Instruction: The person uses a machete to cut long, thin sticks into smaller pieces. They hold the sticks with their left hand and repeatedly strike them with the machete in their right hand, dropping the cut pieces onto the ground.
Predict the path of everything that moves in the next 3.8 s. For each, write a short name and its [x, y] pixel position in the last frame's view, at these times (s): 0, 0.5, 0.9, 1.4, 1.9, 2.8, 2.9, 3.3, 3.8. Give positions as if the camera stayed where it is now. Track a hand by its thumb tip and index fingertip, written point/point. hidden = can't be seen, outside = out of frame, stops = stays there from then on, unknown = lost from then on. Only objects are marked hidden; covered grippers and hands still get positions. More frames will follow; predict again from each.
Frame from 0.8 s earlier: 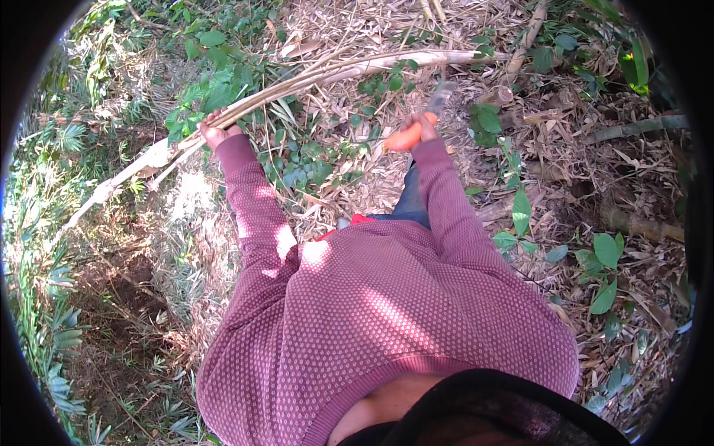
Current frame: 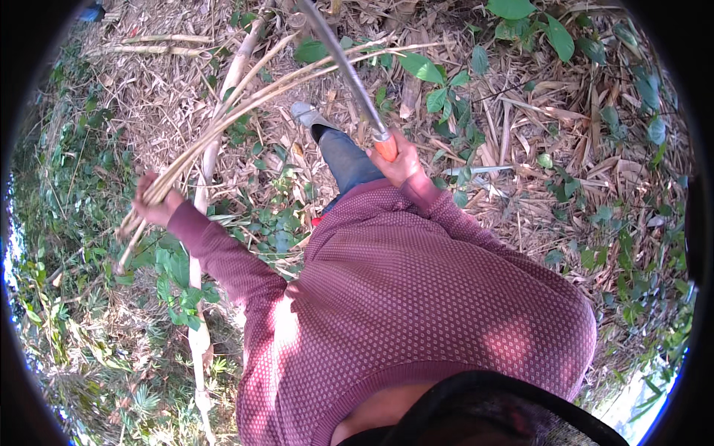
machete with orange handle: [355, 84] [486, 127] [494, 148] [498, 172] [528, 121] [484, 167] [496, 185] [470, 99] [477, 119]
bundle of long thin sticks: [229, 117] [354, 40] [419, 63] [441, 35] [432, 47] [342, 112] [321, 101] [407, 144] [416, 150]
single thin stick: hidden hidden hidden hidden hidden [456, 174] [473, 185] [441, 127] hidden
left hand: [133, 200]/[140, 193] [194, 54]/[214, 53] [358, 2]/[359, 11] outside/[423, 8] outside [277, 55]/[292, 67] [265, 56]/[281, 72] [403, 106]/[410, 107] [399, 103]/[402, 111]
right hand: [369, 152]/[380, 136] [450, 170]/[465, 166] [457, 199]/[470, 193] [482, 207]/[491, 200] [501, 154]/[513, 156] [456, 171]/[457, 174] [474, 175]/[475, 180] [442, 132]/[446, 133] [450, 172]/[462, 164]

